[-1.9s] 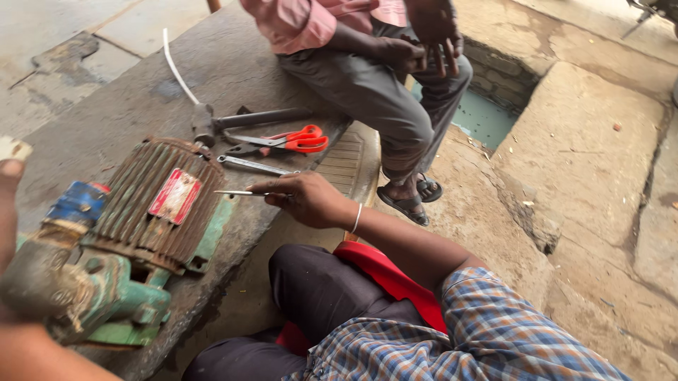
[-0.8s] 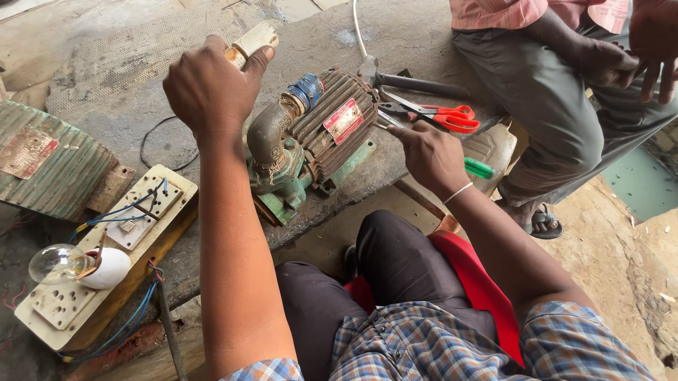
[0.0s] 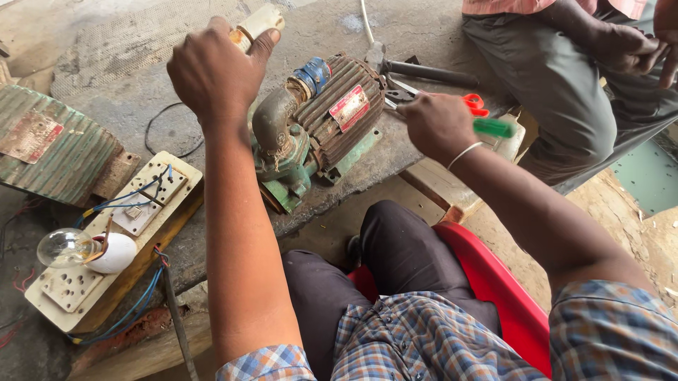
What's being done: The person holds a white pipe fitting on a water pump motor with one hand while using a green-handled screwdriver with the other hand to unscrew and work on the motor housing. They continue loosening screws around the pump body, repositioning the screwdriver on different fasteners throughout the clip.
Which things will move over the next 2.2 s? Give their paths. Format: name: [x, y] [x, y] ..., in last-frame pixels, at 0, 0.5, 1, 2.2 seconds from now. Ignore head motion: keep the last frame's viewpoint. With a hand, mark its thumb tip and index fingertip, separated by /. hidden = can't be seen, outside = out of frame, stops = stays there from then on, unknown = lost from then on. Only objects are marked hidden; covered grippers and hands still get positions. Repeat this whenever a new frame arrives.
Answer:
green-handled screwdriver: [483, 126] [482, 144] [477, 148] [462, 133]
left hand: [279, 34]/[225, 40] [280, 33]/[226, 42] [277, 36]/[225, 47] [262, 40]/[242, 47]
right hand: [412, 117]/[408, 122] [417, 125]/[397, 113] [412, 123]/[390, 118] [403, 124]/[384, 120]

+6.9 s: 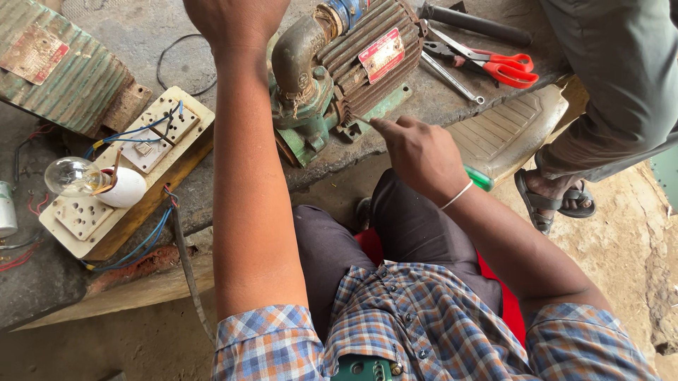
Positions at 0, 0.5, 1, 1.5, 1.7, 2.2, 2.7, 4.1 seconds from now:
green-handled screwdriver: [474, 176] [466, 172] [483, 159] [509, 133] [512, 124] [508, 127] [506, 123] [507, 141]
right hand: [393, 138]/[372, 120] [399, 125]/[378, 105] [412, 114]/[393, 101] [431, 93]/[420, 86] [434, 89]/[421, 81] [440, 84]/[425, 74] [438, 81]/[422, 75] [444, 89]/[435, 83]

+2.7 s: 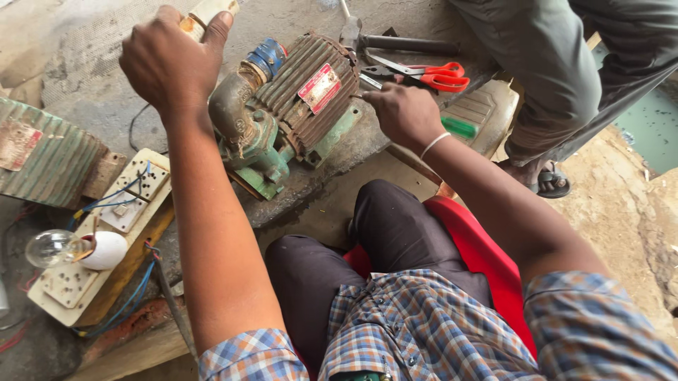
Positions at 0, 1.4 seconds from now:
green-handled screwdriver: [450, 124] [456, 139]
right hand: [381, 98]/[367, 96] [388, 105]/[380, 101]

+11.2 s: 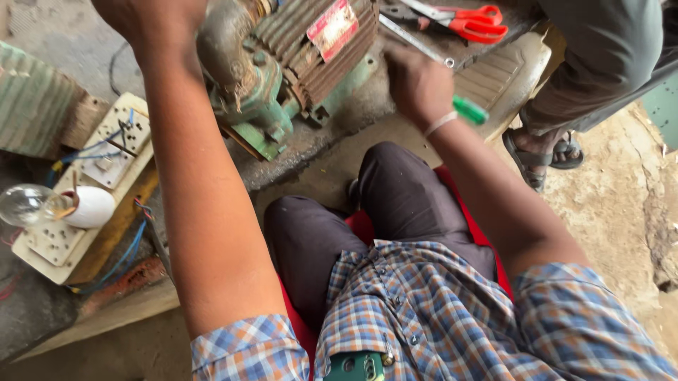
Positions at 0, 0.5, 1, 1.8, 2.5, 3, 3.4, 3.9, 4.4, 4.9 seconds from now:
green-handled screwdriver: [463, 107] [454, 106] [482, 43] [513, 38] [469, 118] [428, 164] [427, 172] [431, 167] [461, 132] [435, 135]
right hand: [386, 65]/[383, 64] [370, 74]/[370, 73] [400, 35]/[394, 34] [429, 10]/[422, 18] [393, 99]/[385, 85] [373, 180]/[363, 170] [386, 193]/[371, 187] [382, 186]/[372, 182] [399, 89]/[389, 76] [377, 98]/[357, 77]

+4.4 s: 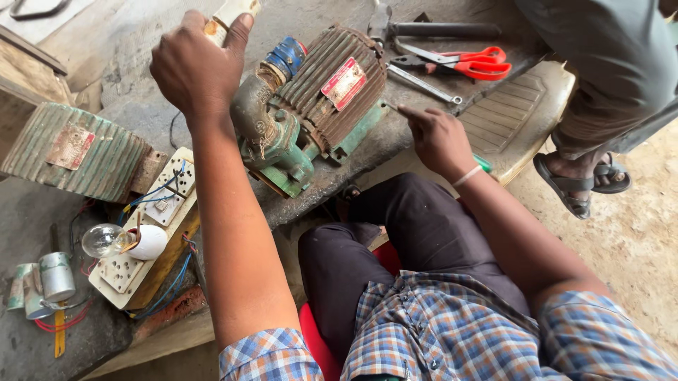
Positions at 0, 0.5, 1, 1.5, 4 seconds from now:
green-handled screwdriver: [479, 162] [453, 166] [449, 165] [438, 181] [450, 187]
right hand: [414, 126]/[404, 115] [394, 136]/[374, 119] [395, 140]/[374, 120] [374, 151]/[358, 134] [380, 161]/[364, 144]

